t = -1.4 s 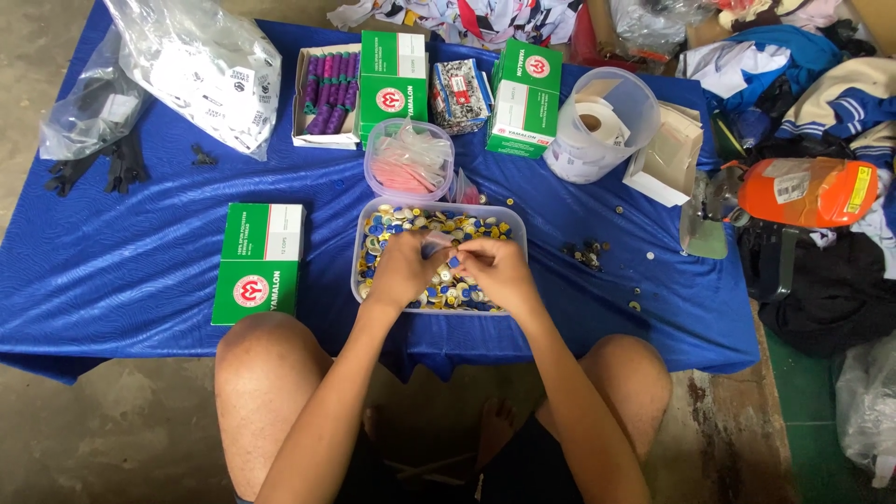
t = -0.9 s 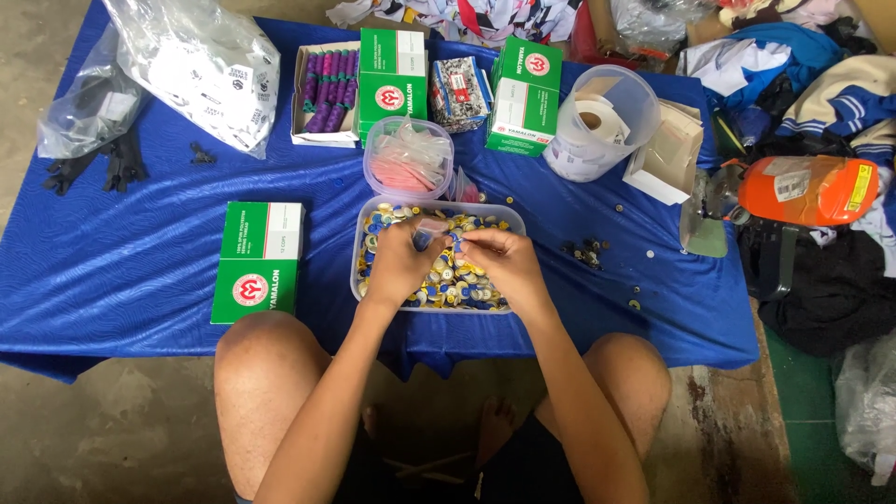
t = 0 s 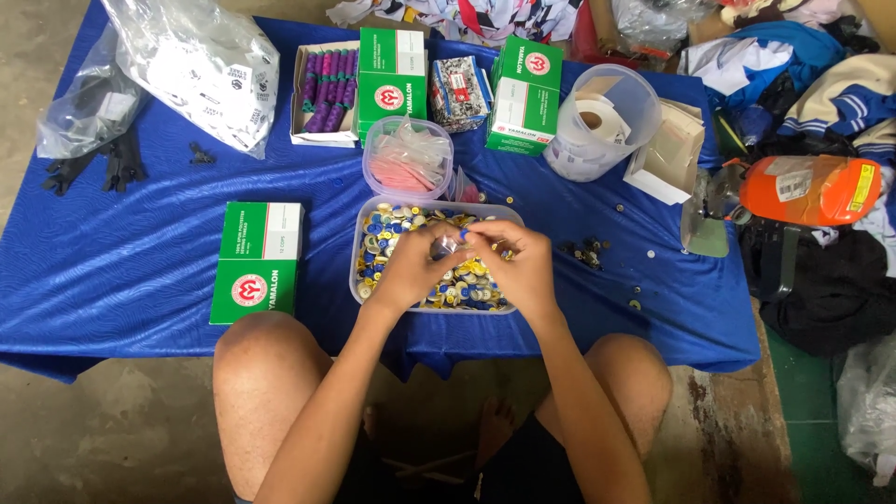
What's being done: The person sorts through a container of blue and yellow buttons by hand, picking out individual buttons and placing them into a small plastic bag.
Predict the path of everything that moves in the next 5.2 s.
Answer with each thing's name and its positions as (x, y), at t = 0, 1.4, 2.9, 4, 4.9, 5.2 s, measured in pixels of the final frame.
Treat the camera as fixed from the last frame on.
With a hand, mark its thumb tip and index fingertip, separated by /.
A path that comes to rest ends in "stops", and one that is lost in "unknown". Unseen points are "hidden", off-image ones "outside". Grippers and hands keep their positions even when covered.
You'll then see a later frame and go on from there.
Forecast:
small clear plastic bag: (444, 246) (442, 250) (438, 238) (425, 234) (447, 244) (440, 239)
left hand: (474, 250)/(468, 239) (448, 253)/(451, 247) (474, 240)/(455, 207) (448, 224)/(448, 241) (447, 246)/(452, 236) (448, 237)/(453, 232)
right hand: (469, 237)/(469, 224) (462, 245)/(455, 240) (477, 232)/(471, 221) (484, 233)/(483, 224) (468, 246)/(469, 239) (472, 241)/(473, 234)

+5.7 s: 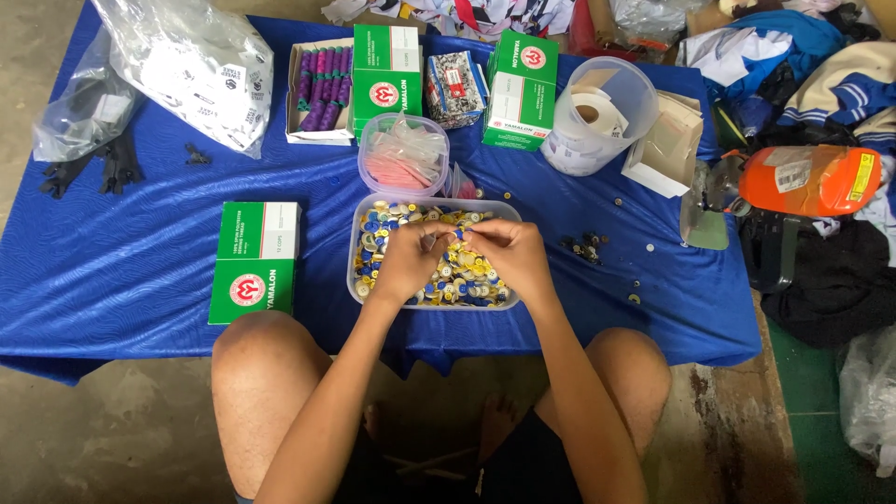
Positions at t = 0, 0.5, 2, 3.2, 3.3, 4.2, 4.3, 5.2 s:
left hand: (449, 237)/(460, 229) (448, 238)/(444, 203) (432, 241)/(437, 237) (449, 231)/(458, 225) (452, 234)/(459, 226) (451, 238)/(457, 229) (449, 236)/(453, 228) (461, 262)/(454, 198)
right hand: (464, 239)/(464, 228) (470, 228)/(471, 217) (477, 241)/(463, 235) (460, 240)/(457, 230) (458, 242)/(457, 231) (454, 246)/(456, 225) (454, 244)/(452, 229) (467, 248)/(438, 222)

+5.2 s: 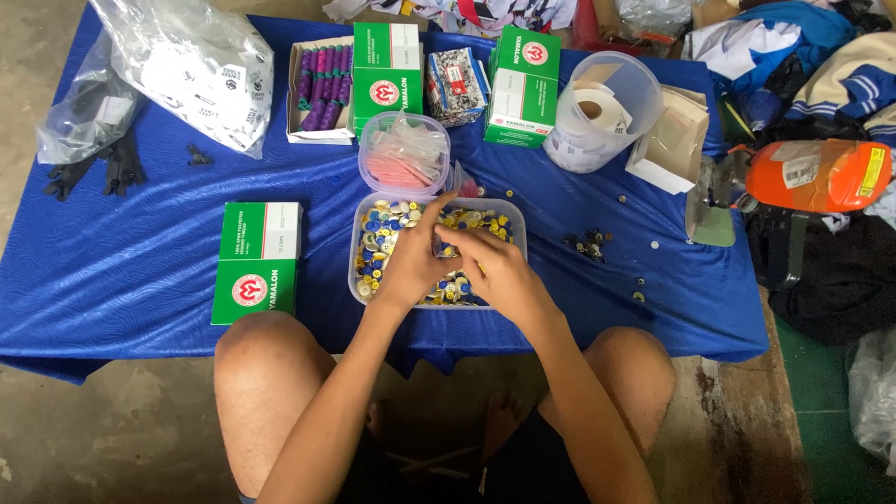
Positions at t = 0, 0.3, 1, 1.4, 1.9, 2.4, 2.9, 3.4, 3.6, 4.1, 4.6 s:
small clear plastic bag: (444, 248) (443, 248) (448, 237) (442, 242) (447, 244) (451, 242) (420, 218) (420, 221) stops
left hand: (461, 261)/(454, 196) (472, 264)/(462, 204) (457, 248)/(464, 229) (449, 249)/(463, 229) (456, 257)/(460, 239) (467, 254)/(466, 231) (442, 202)/(439, 232) (443, 233)/(424, 231) (442, 234)/(422, 226) (444, 231)/(416, 212) (447, 233)/(419, 212)
right hand: (467, 246)/(437, 220) (443, 261)/(438, 254) (492, 236)/(476, 225) (473, 244)/(471, 235) (467, 241)/(467, 222) (468, 236)/(466, 228) (491, 231)/(489, 220) (463, 244)/(461, 238) (461, 243)/(459, 238) (457, 245)/(456, 238) (448, 246)/(451, 233)

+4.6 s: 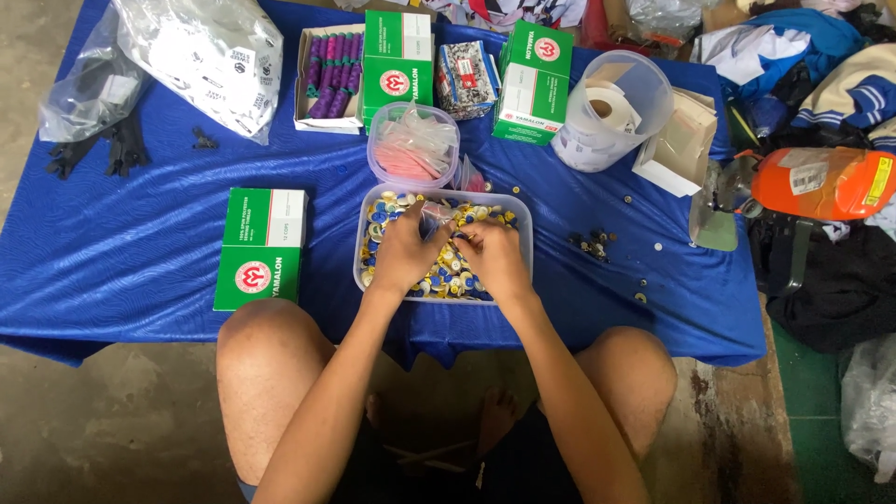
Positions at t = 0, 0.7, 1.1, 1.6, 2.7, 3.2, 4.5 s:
left hand: (456, 227)/(428, 205) (454, 223)/(458, 217) (455, 222)/(465, 213) (440, 214)/(451, 208) (445, 241)/(446, 241) (443, 237)/(444, 237) (452, 223)/(459, 213)
right hand: (455, 240)/(458, 228) (461, 232)/(459, 221) (466, 220)/(461, 218) (473, 220)/(469, 211) (465, 237)/(458, 228) (462, 244)/(454, 230) (463, 231)/(462, 217)

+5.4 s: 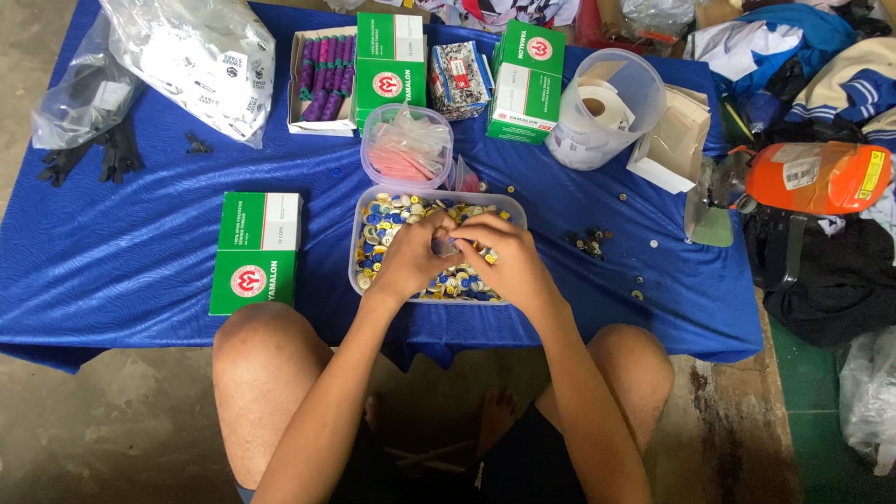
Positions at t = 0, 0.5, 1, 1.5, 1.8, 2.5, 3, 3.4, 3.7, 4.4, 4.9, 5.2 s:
small clear plastic bag: (444, 244) (446, 241) (442, 241) (445, 242) (410, 208) (420, 253) (425, 244) (435, 240) (436, 244) (449, 247) stops
blue button: hidden hidden hidden hidden hidden hidden hidden hidden hidden hidden (493, 264) (476, 242)
left hand: (463, 257)/(456, 235) (467, 250)/(461, 235) (464, 254)/(464, 242) (471, 248)/(463, 249) (426, 208)/(431, 214) (433, 274)/(421, 248) (434, 255)/(434, 250) (447, 247)/(444, 234) (439, 251)/(441, 239) (452, 256)/(454, 246) (457, 248)/(453, 244) (469, 250)/(473, 252)
right hand: (462, 237)/(448, 230) (474, 231)/(446, 228) (455, 240)/(445, 226) (455, 241)/(456, 229) (458, 260)/(451, 252) (457, 245)/(451, 236) (467, 284)/(466, 269) (473, 255)/(462, 243) (474, 267)/(465, 258) (480, 266)/(473, 260) (480, 268)/(476, 265) (480, 246)/(473, 230)

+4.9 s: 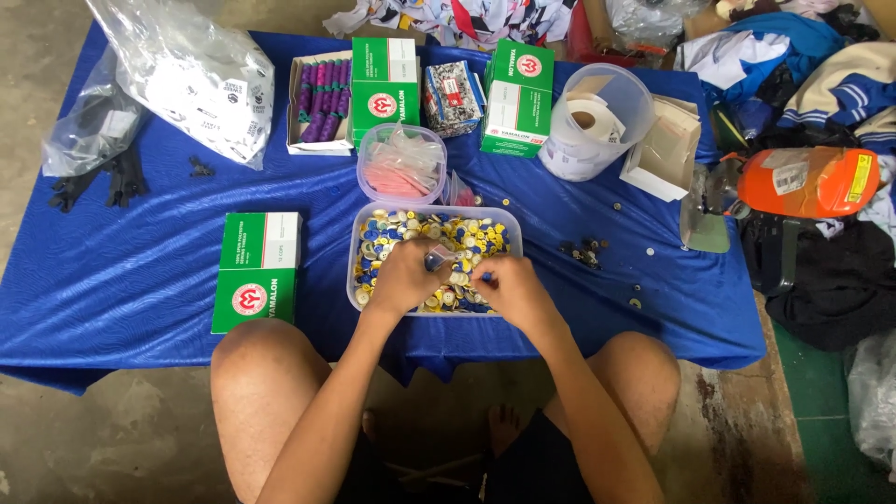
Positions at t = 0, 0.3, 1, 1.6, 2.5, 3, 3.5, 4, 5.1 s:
small clear plastic bag: (437, 258) (441, 258) (445, 261) (450, 269) (449, 270) (448, 260) (446, 260) (439, 259) (455, 271)
blue button: (487, 277) (469, 255) (485, 247) hidden hidden hidden hidden hidden hidden
left hand: (451, 262)/(447, 258) (462, 264)/(466, 265) (472, 255)/(474, 253) (472, 275)/(460, 267) (471, 276)/(467, 267) (474, 273)/(466, 251) (474, 264)/(456, 267) (464, 253)/(457, 263) (456, 282)/(453, 275)
right hand: (474, 281)/(470, 278) (473, 259)/(466, 244) (491, 249)/(484, 239) (466, 268)/(449, 263) (461, 274)/(462, 267) (474, 260)/(463, 250) (483, 249)/(472, 229) (483, 256)/(467, 230) (487, 263)/(480, 257)

